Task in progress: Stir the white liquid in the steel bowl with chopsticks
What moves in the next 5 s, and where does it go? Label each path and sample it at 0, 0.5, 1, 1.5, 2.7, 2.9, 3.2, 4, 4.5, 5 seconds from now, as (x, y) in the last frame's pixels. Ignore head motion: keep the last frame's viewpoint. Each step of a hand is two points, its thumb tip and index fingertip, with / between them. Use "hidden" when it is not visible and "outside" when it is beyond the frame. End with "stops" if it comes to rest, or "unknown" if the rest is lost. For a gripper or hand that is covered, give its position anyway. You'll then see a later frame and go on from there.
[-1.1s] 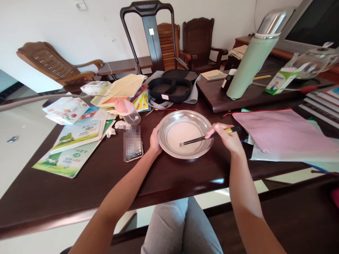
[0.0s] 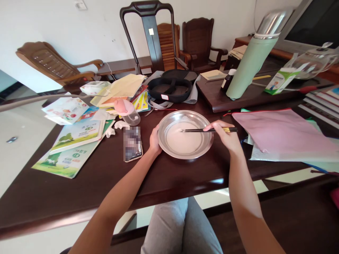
pair of black chopsticks with gold bands: (210, 130) (216, 130) (220, 131) (220, 134) (211, 131) (215, 135) (217, 130) (208, 131) (212, 130) (219, 132)
right hand: (212, 123)/(206, 132) (220, 119)/(211, 130) (223, 118)/(214, 132) (226, 117)/(216, 131) (214, 122)/(208, 132) (218, 121)/(212, 135) (220, 119)/(211, 130) (212, 123)/(205, 133) (215, 122)/(208, 131) (224, 117)/(214, 131)

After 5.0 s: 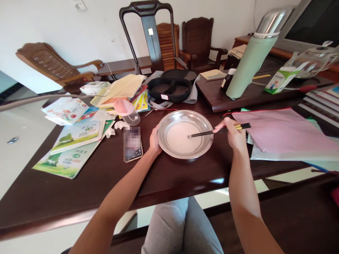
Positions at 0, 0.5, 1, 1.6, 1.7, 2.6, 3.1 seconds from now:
pair of black chopsticks with gold bands: (219, 131) (221, 131) (220, 133) (206, 133) (207, 130) (210, 129) (213, 129)
right hand: (223, 117)/(214, 130) (225, 117)/(216, 131) (225, 117)/(216, 130) (209, 125)/(207, 134) (210, 123)/(208, 132) (213, 122)/(209, 131) (217, 120)/(213, 130)

